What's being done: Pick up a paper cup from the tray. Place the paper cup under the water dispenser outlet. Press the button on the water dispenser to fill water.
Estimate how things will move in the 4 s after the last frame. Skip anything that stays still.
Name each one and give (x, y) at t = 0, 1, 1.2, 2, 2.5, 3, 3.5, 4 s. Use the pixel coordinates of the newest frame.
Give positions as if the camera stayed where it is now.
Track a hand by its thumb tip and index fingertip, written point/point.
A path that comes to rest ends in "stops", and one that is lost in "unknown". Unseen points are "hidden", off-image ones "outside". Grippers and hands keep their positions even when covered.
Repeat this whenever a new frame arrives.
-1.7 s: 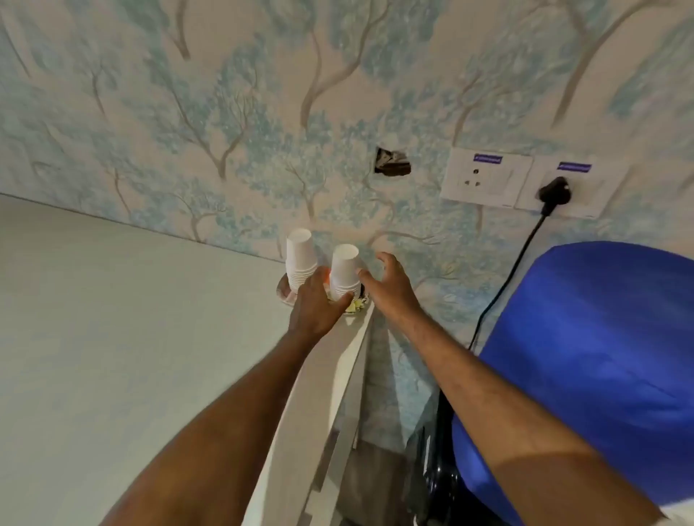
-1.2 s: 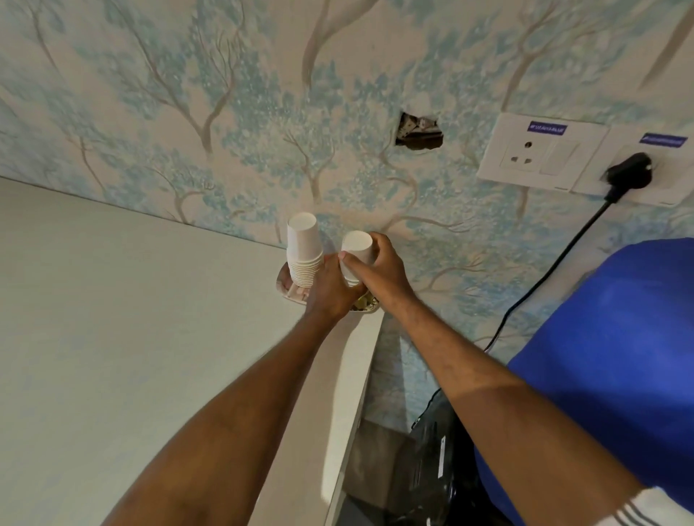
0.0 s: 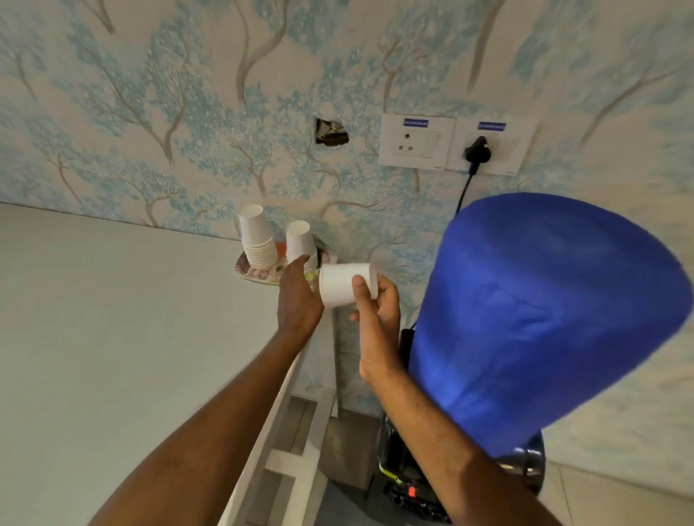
white paper cup: (347, 284) outside outside (446, 525) (439, 515) stops
left hand: (332, 284)/(311, 264) (406, 467)/(398, 441) (404, 468)/(395, 442) (408, 477)/(402, 439) (403, 479)/(402, 440) (403, 479)/(401, 442) (409, 479)/(397, 440) (419, 465)/(386, 428)
right hand: (359, 288)/(365, 280) outside outside outside/(451, 513) (428, 520)/(440, 503) (429, 520)/(440, 502) outside (453, 511)/(469, 513)

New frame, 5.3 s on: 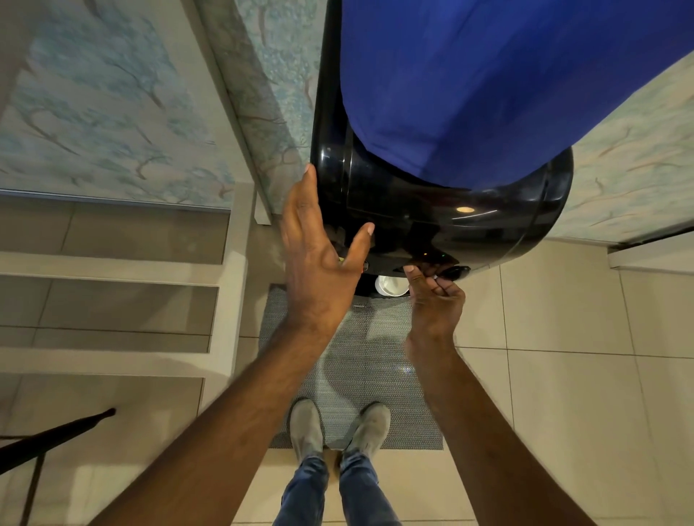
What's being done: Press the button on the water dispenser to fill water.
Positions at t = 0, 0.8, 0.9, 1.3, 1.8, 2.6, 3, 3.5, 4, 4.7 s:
right hand: (403, 272)/(424, 269) (403, 272)/(426, 277) (403, 272)/(420, 279) (404, 271)/(415, 280) (402, 272)/(415, 279) (402, 277)/(420, 279) (385, 295)/(416, 289) (374, 291)/(405, 268) (374, 290)/(395, 274) (415, 277)/(440, 279)

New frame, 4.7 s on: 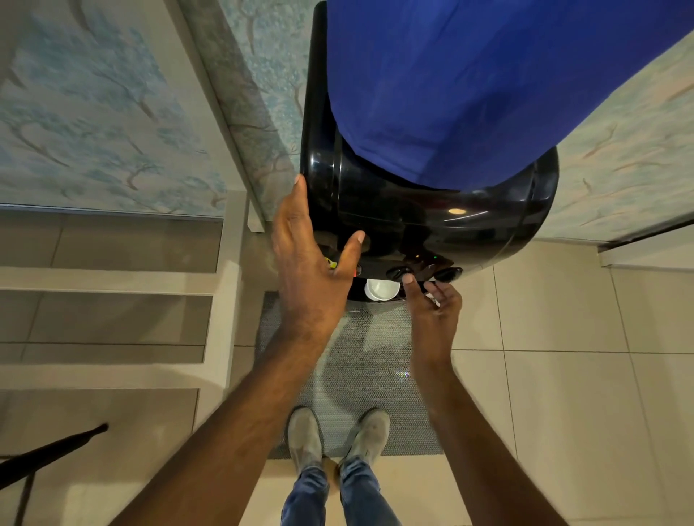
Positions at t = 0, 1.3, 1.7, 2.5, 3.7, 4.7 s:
right hand: (408, 280)/(434, 280) (402, 272)/(438, 278) (401, 272)/(438, 276) (401, 272)/(438, 277) (401, 273)/(438, 278) (379, 303)/(408, 298)

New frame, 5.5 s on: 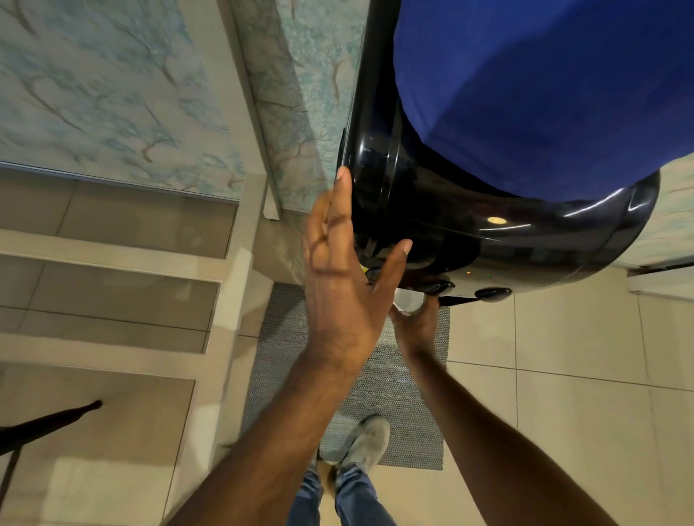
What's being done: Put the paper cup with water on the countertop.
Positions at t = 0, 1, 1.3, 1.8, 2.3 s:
white paper cup: (408, 300) (623, 388) hidden hidden hidden
left hand: (403, 237)/(333, 174) (380, 278)/(316, 88) unknown
right hand: (386, 302)/(413, 286) (506, 395)/(610, 315) unknown

